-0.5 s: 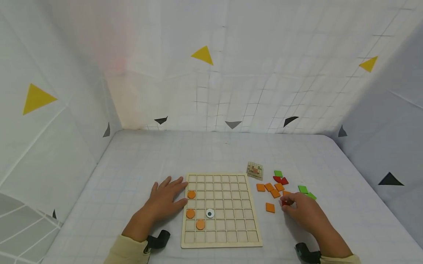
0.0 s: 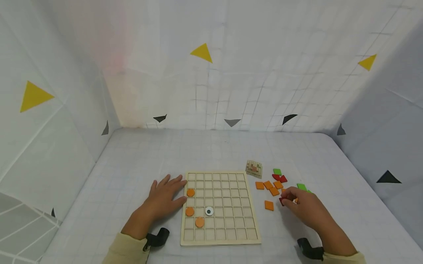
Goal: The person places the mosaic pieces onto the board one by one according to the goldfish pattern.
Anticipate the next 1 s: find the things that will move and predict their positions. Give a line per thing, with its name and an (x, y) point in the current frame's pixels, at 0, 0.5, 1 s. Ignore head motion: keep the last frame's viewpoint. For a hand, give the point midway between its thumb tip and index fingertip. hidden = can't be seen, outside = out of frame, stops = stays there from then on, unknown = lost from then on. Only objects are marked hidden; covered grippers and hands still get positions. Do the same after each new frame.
red quarter-circle tile: (282, 201) (262, 198) (249, 204)
right hand: (285, 202) (264, 196) (251, 200)

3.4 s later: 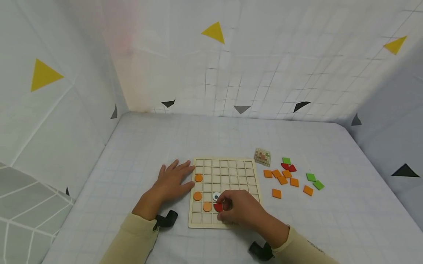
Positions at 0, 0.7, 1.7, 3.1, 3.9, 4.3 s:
orange square tile: (277, 194) (277, 194) hidden (278, 193) (266, 187) (244, 195)
right hand: (221, 212) (222, 209) (257, 190) (280, 192) (270, 188) (251, 195)

